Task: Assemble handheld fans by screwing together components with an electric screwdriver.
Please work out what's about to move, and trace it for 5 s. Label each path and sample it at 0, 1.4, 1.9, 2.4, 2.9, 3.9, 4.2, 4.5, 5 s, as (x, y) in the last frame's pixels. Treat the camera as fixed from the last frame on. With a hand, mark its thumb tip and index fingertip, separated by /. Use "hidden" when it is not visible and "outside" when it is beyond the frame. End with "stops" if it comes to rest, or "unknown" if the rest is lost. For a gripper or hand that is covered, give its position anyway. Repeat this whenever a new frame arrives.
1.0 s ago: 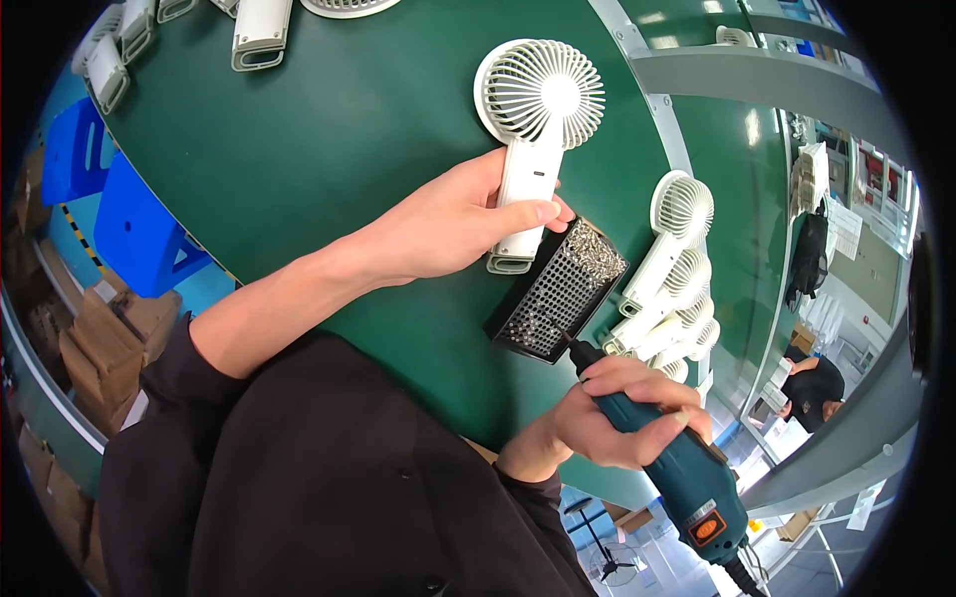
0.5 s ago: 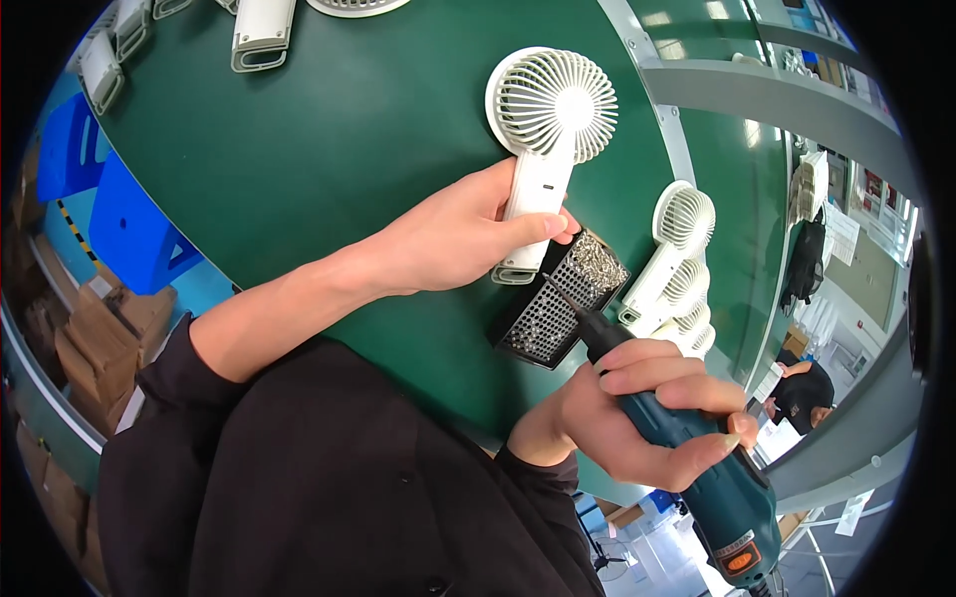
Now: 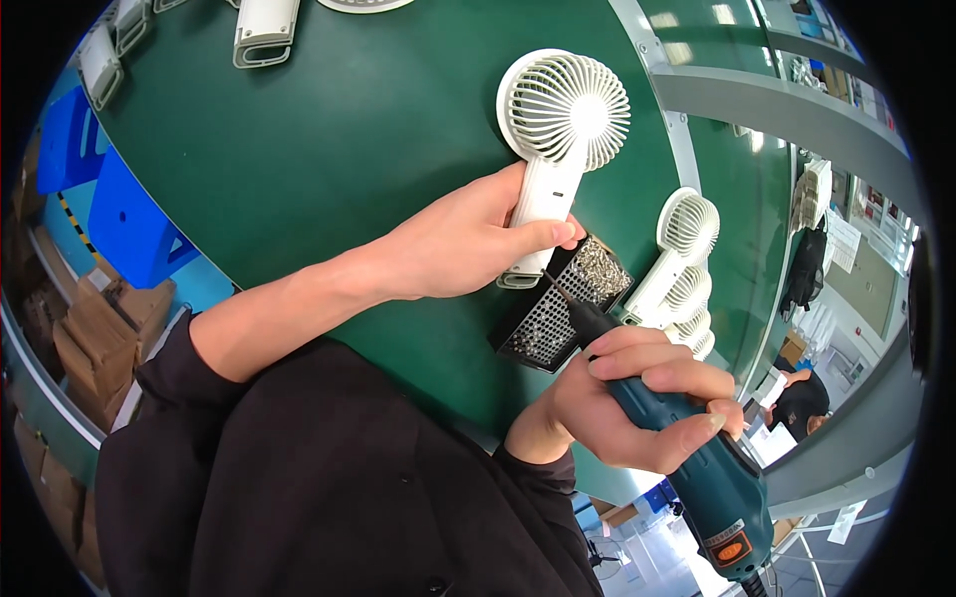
teal electric screwdriver: (681, 436) (691, 570) (723, 535) (677, 469) (672, 455) (662, 455) (656, 439) (669, 481) (652, 467)
white handheld fan: hidden (765, 139) (764, 249) (480, 152) (523, 160) (543, 166) stops
left hand: (571, 228)/(574, 206) (757, 185)/(761, 150) (739, 259)/(727, 218) (511, 209)/(518, 178) (543, 215)/(545, 193) (553, 226)/(555, 209) stops
right hand: (714, 444)/(735, 386) outside (742, 583)/(776, 539) (693, 447)/(717, 413) (676, 418)/(701, 389) (690, 497)/(735, 429) (682, 471)/(715, 400) (684, 494)/(714, 442) (657, 448)/(673, 421)

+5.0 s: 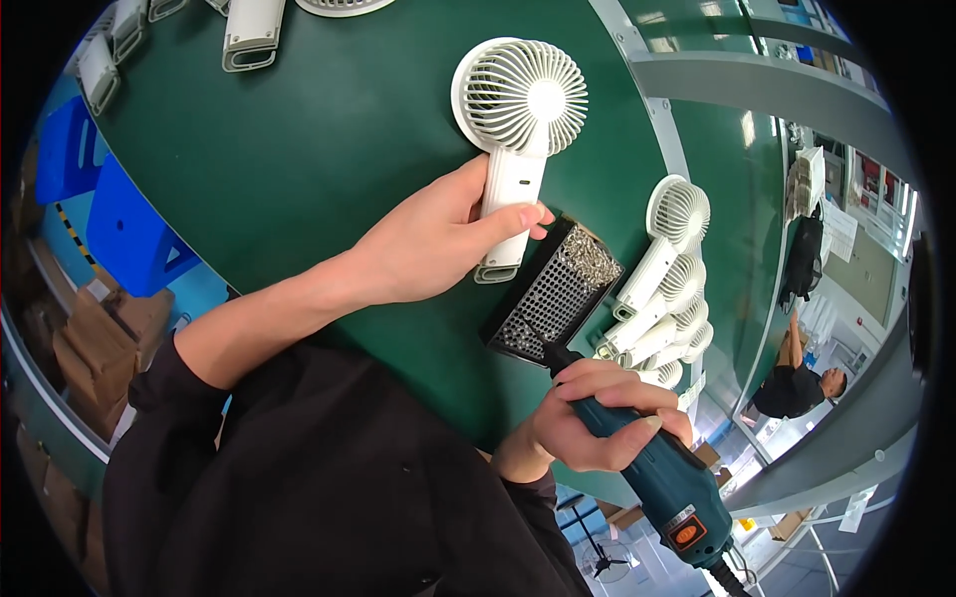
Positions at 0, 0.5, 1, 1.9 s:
teal electric screwdriver: (650, 455) (652, 456) (685, 438) (786, 407)
white handheld fan: (518, 152) (514, 152) (517, 157) (576, 197)
left hand: (533, 207)/(535, 198) (534, 206)/(535, 197) (535, 208)/(535, 199) (568, 261)/(562, 216)
right hand: (654, 434)/(670, 407) (664, 437)/(677, 404) (714, 456)/(747, 390) (751, 392)/(749, 325)

